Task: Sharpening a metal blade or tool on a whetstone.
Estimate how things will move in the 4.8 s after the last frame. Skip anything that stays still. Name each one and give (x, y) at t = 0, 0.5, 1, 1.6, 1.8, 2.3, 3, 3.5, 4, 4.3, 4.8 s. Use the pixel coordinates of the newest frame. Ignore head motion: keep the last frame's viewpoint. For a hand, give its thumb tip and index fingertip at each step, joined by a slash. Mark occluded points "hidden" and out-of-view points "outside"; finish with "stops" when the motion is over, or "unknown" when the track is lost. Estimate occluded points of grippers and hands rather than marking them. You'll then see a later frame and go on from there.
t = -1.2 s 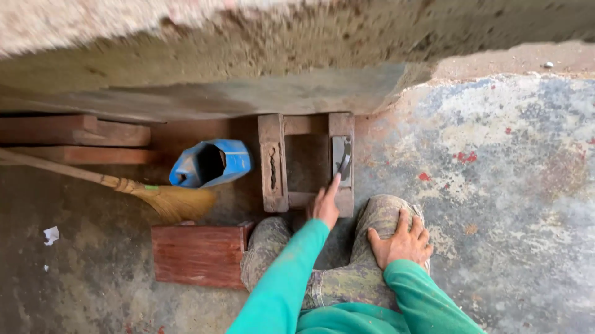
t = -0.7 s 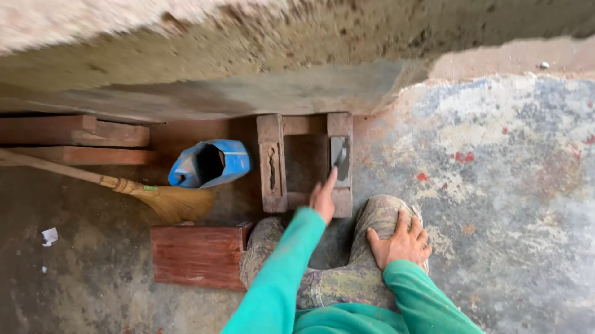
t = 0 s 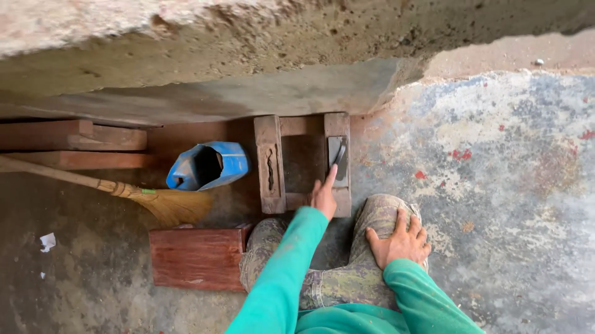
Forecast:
long narrow metal chisel: (337, 161) (332, 191) (337, 164) (333, 187) (338, 163) (333, 191) (335, 178) (334, 182) (333, 152) (327, 188) (331, 184)
left hand: (325, 199)/(333, 168) (319, 227)/(329, 198) (326, 201)/(333, 170) (323, 223)/(331, 194) (326, 201)/(335, 171) (323, 225)/(331, 198) (324, 217)/(332, 186) (322, 217)/(332, 188) (327, 180)/(330, 155) (320, 205)/(325, 191) (321, 211)/(327, 188)

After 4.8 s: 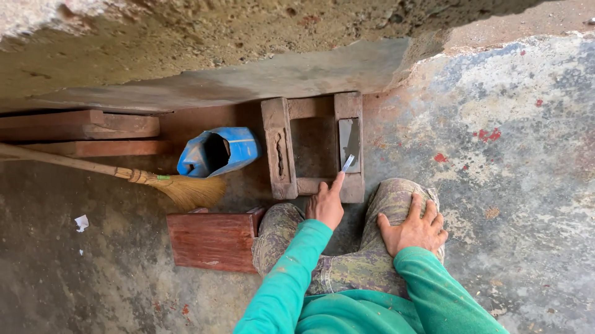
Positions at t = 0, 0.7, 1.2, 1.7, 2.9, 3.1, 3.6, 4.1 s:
long narrow metal chisel: (344, 170) (350, 139) (345, 158) (342, 167) (345, 152) (348, 148) (347, 139) (348, 141)
left hand: (333, 198)/(340, 174) (341, 167)/(345, 142) (337, 191)/(343, 160) (335, 202)/(341, 165) (330, 176)/(341, 154) (333, 168)/(345, 152) (329, 165)/(345, 145) (331, 176)/(345, 148)

